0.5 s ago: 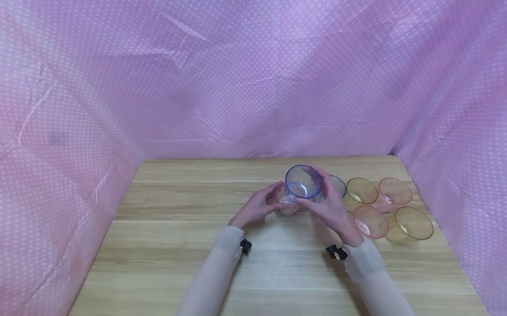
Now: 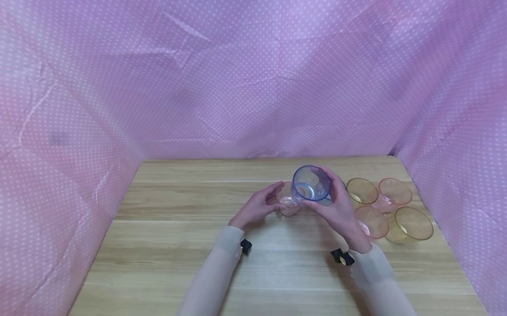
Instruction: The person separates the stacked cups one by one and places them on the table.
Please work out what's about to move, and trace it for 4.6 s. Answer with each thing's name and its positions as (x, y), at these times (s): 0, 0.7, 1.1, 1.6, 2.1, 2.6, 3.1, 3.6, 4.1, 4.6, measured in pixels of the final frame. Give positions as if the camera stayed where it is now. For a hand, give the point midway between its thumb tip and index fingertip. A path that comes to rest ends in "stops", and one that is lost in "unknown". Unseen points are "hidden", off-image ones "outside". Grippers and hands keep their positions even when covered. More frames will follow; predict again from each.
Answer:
blue transparent plastic cup: (310, 186) (320, 191) (326, 193) (330, 200) (328, 207) (325, 215) (322, 223) (327, 226) (330, 225) (332, 223)
right hand: (311, 187) (322, 190) (327, 193) (331, 201) (330, 208) (326, 214) (322, 220) (327, 223) (330, 222) (330, 218)

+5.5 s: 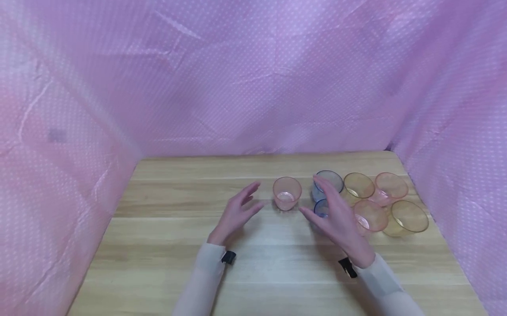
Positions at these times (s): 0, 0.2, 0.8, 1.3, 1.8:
pink transparent plastic cup: (287, 193) (287, 193) (284, 194) (283, 200) (283, 214)
left hand: (258, 194) (247, 200) (233, 214) (230, 218) (229, 222)
right hand: (306, 194) (293, 190) (282, 188) (282, 194) (279, 211)

